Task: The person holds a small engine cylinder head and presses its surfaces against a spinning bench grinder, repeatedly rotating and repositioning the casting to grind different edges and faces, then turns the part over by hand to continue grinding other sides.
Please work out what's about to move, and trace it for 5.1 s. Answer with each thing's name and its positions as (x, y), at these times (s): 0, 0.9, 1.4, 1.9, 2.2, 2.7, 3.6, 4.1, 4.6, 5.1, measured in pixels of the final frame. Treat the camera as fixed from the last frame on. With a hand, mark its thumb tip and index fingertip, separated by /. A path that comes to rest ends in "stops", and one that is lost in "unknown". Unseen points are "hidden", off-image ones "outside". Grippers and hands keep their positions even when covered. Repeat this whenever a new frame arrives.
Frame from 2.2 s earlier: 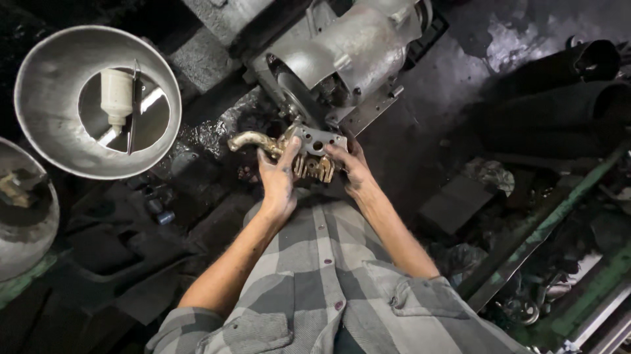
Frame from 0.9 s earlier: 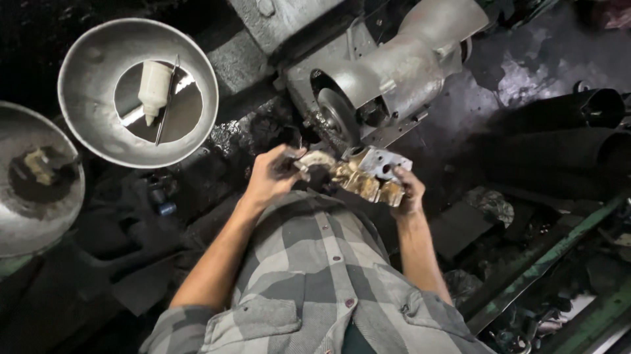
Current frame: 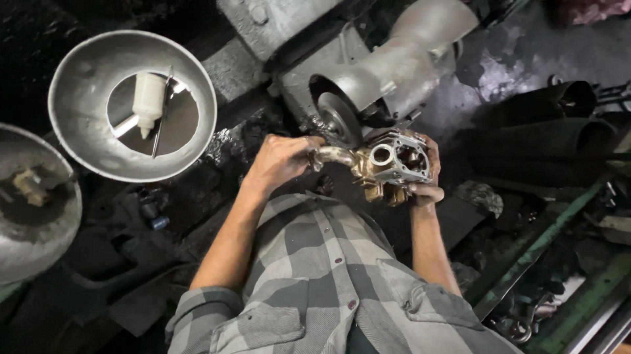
metal cylinder head with curved pipe: (390, 165) (373, 175) (381, 164) (334, 186) (331, 195) (347, 177) (338, 186) (330, 175) (347, 177) (357, 197)
left hand: (310, 157)/(314, 149) (295, 169)/(304, 156) (302, 164)/(310, 148) (267, 181)/(240, 157) (309, 202)/(310, 171) (319, 159)/(342, 158) (331, 206)/(309, 168) (326, 190)/(298, 171) (339, 183)/(322, 161) (336, 206)/(340, 193)
right hand: (415, 187)/(417, 135) (397, 194)/(393, 143) (404, 186)/(401, 133) (361, 204)/(355, 157) (362, 209)/(363, 169) (382, 159)/(364, 152) (361, 161)/(336, 165) (346, 146)/(321, 153) (369, 151)/(342, 155) (399, 189)/(393, 152)

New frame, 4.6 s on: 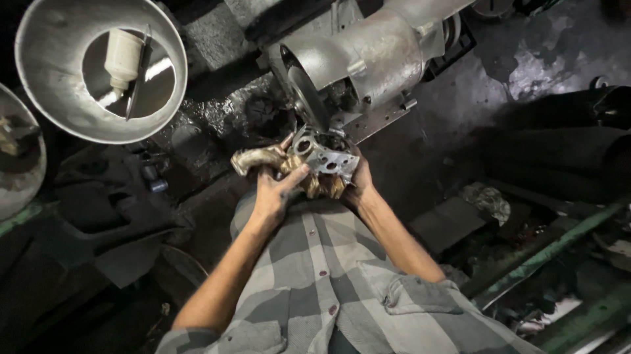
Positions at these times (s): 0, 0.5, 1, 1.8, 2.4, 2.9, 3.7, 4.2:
metal cylinder head with curved pipe: (320, 163) (326, 185) (334, 163) (344, 189) (330, 166) (327, 160) (301, 178) (306, 161)
left hand: (305, 169)/(293, 144) (303, 192)/(314, 180) (318, 159)/(320, 147) (302, 201)/(313, 160) (313, 151)/(313, 145) (312, 129)/(320, 126) (281, 153)/(289, 136) (285, 149)/(298, 131)
right hand: (349, 139)/(321, 140) (367, 183)/(371, 143) (352, 170)/(363, 147) (359, 229)/(380, 163) (353, 173)/(358, 150) (341, 165)/(355, 151) (327, 203)/(321, 162) (329, 171)/(325, 152)

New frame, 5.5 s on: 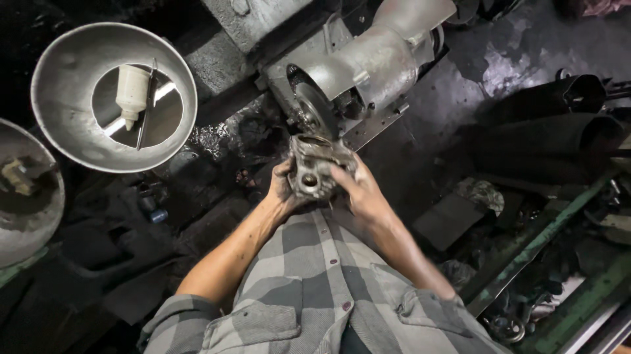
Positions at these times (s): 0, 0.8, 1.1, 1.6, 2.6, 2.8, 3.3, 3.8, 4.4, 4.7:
metal cylinder head with curved pipe: (319, 167) (315, 174) (321, 172) (339, 164) (321, 168) (328, 163) (343, 169) (335, 170) (389, 207) (393, 200)
left hand: (292, 158)/(318, 144) (293, 195)/(281, 169) (301, 193)/(289, 171) (319, 184)/(309, 166) (305, 174)/(296, 157) (312, 167)/(306, 151) (328, 172)/(317, 151) (314, 178)/(304, 155) (324, 178)/(338, 154) (367, 204)/(379, 175)
right hand: (334, 172)/(329, 153) (326, 187)/(339, 136) (334, 183)/(330, 142) (353, 168)/(345, 133) (338, 174)/(337, 150) (342, 171)/(341, 149) (357, 178)/(362, 155) (347, 180)/(352, 153) (421, 242)/(428, 159) (394, 230)/(404, 148)

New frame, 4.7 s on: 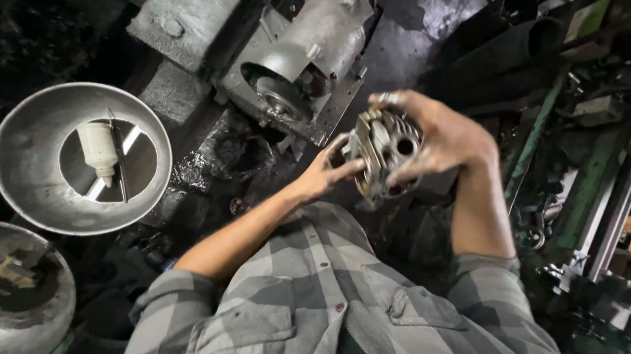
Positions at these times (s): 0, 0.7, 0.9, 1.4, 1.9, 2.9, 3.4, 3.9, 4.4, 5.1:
metal cylinder head with curved pipe: (385, 152) (343, 144) (351, 139) (369, 152) (340, 138) (333, 159) (304, 158) (324, 150) (318, 152) (330, 171)
left hand: (362, 167)/(362, 138) (322, 146)/(320, 140) (331, 143)/(326, 133) (347, 166)/(337, 151) (324, 138)/(322, 127) (324, 165)/(312, 135) (287, 152)/(279, 144) (306, 137)/(301, 135) (300, 142)/(299, 141) (320, 198)/(314, 154)
right hand: (396, 178)/(377, 98) (370, 146)/(348, 142) (377, 143)/(354, 135) (407, 164)/(380, 150) (375, 134)/(353, 129) (360, 147)/(344, 153) (321, 139)/(315, 143) (341, 132)/(332, 138) (338, 132)/(327, 149) (358, 153)/(344, 145)

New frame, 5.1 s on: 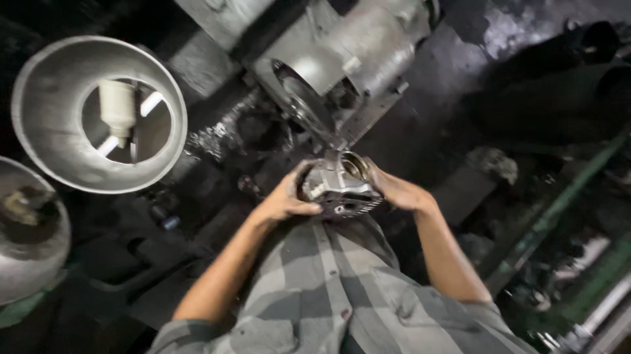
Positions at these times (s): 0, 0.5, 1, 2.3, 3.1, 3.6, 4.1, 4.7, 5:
metal cylinder head with curved pipe: (340, 184) (336, 165) (343, 171) (329, 160) (331, 172) (309, 161) (323, 158) (320, 154) (324, 153)
left hand: (322, 212)/(328, 164) (321, 157)/(316, 144) (341, 183)/(321, 147) (321, 158)/(306, 138) (318, 204)/(309, 154) (301, 183)/(286, 144) (316, 159)/(304, 134) (305, 148)/(298, 134) (312, 147)/(302, 133)
right hand: (374, 173)/(363, 158) (351, 148)/(349, 141) (367, 163)/(361, 140) (348, 139)/(357, 121) (351, 182)/(366, 151) (329, 155)/(341, 128) (342, 146)/(353, 119) (329, 133)/(348, 113) (334, 131)/(353, 109)

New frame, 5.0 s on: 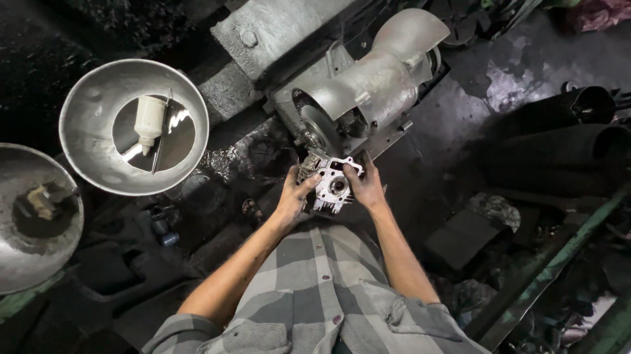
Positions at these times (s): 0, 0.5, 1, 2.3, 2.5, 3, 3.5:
metal cylinder head with curved pipe: (330, 181) (345, 198) (334, 190) (303, 254) (269, 242) (312, 214) (331, 198)
left hand: (319, 174)/(311, 161) (334, 231)/(330, 177) (336, 185)/(321, 165) (299, 205)/(322, 205) (276, 211)/(303, 205) (280, 214)/(276, 184) (306, 180)/(310, 169)
right hand: (341, 161)/(360, 144) (364, 205)/(381, 183) (359, 174)/(369, 162) (342, 271)/(334, 230) (298, 254)/(290, 199) (350, 229)/(332, 191) (366, 188)/(348, 183)

